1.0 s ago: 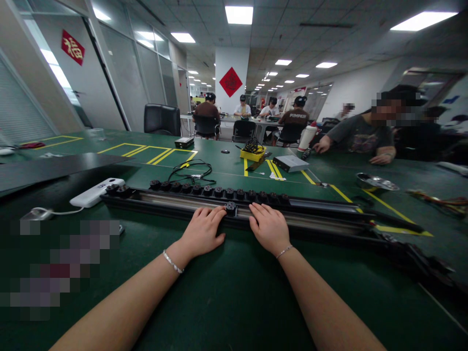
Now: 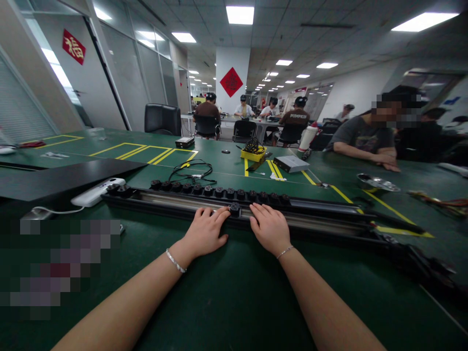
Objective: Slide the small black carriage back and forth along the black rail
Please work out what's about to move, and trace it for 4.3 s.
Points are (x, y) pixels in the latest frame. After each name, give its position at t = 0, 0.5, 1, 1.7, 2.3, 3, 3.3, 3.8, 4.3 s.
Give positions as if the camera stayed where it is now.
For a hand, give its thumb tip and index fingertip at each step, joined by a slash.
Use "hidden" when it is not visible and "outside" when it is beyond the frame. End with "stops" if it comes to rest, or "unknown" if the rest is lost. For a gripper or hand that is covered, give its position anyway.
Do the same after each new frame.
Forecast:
small black carriage: (235, 209) (236, 209) (236, 210) (236, 209) (238, 209) (241, 210) (243, 211) (246, 211) (250, 210)
left hand: (226, 235)/(232, 214) (226, 235)/(232, 215) (226, 237)/(232, 215) (227, 236)/(234, 215) (227, 236)/(235, 215) (230, 235)/(238, 216) (237, 233)/(240, 219) (241, 234)/(244, 219) (241, 236)/(247, 218)

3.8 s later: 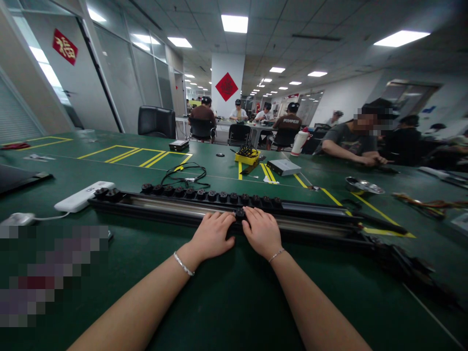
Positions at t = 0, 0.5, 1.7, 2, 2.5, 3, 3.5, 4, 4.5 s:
small black carriage: (239, 214) (243, 214) (248, 215) (249, 216) (250, 215) (251, 215) (252, 215) (254, 216) (256, 216)
left hand: (234, 238)/(237, 223) (233, 240)/(240, 222) (231, 242)/(238, 219) (230, 236)/(236, 215) (227, 232)/(233, 213) stops
right hand: (245, 221)/(243, 208) (246, 220)/(243, 207) (246, 218)/(246, 210) (246, 217)/(247, 210) (248, 217)/(248, 210) (249, 218)/(249, 211) (250, 218)/(250, 212) stops

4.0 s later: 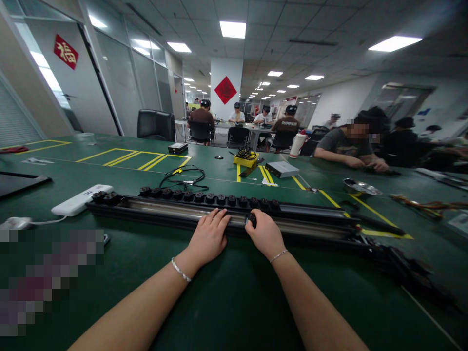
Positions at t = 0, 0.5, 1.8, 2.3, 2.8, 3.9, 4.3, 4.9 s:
small black carriage: (252, 218) (254, 218) (259, 218) (260, 218) (261, 219) (264, 219) (265, 219) (268, 220)
right hand: (250, 220)/(249, 214) (251, 221)/(251, 215) (258, 222)/(256, 216) (258, 222)/(258, 218) (259, 222)/(258, 218) (262, 223)/(262, 219) stops

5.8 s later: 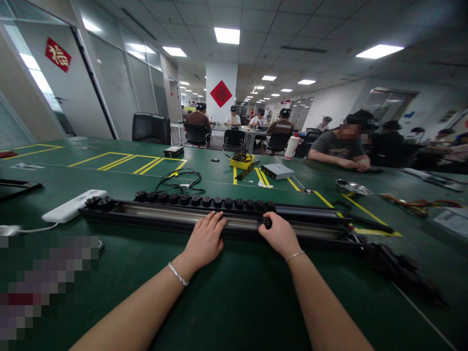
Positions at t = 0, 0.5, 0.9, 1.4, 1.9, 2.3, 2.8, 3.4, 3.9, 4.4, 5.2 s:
small black carriage: (267, 221) (268, 221) (269, 221) (271, 221) (271, 222) (272, 221) (272, 222) (275, 222) (276, 223) (280, 223) (281, 223)
right hand: (264, 226)/(263, 220) (265, 225)/(263, 220) (266, 226)/(264, 220) (267, 226)/(266, 220) (269, 226)/(267, 220) (269, 226)/(267, 220) (271, 226)/(269, 220) (271, 226)/(270, 220) (273, 226)/(271, 220) (276, 227)/(275, 221) (278, 227)/(276, 220)

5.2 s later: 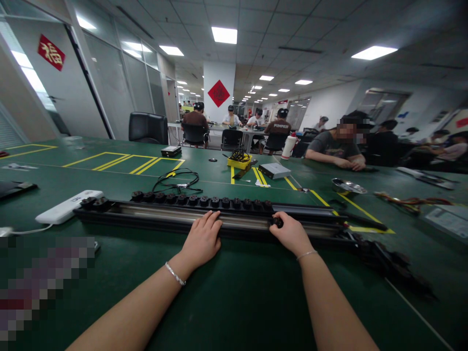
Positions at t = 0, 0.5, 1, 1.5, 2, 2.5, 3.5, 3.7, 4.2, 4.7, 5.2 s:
small black carriage: (278, 221) (277, 221) (277, 221) (278, 220) (280, 221) (282, 222) (284, 222) (284, 222) (285, 223) (289, 223) (290, 224)
right hand: (275, 226)/(273, 219) (274, 222)/(276, 221) (273, 223)/(276, 222) (274, 223)/(276, 222) (276, 223)/(280, 220) (276, 222)/(283, 224) (279, 223)/(285, 223) (280, 222)/(285, 222) (280, 223)/(286, 223) (283, 223)/(289, 224) (284, 223)/(290, 222)

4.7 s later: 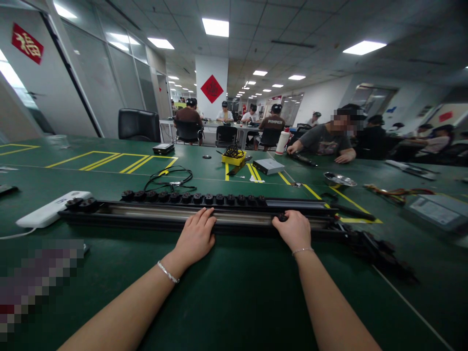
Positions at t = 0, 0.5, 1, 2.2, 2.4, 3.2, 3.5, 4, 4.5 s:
small black carriage: (282, 217) (284, 217) (286, 217) (289, 218) (291, 217) (295, 218) stops
right hand: (276, 217)/(282, 218) (278, 217)/(284, 216) (280, 217)/(286, 216) (283, 218)/(289, 217) (283, 218)/(289, 217) (288, 218)/(293, 216) (288, 218)/(293, 218) (289, 218)/(296, 216) (290, 219)/(297, 216)

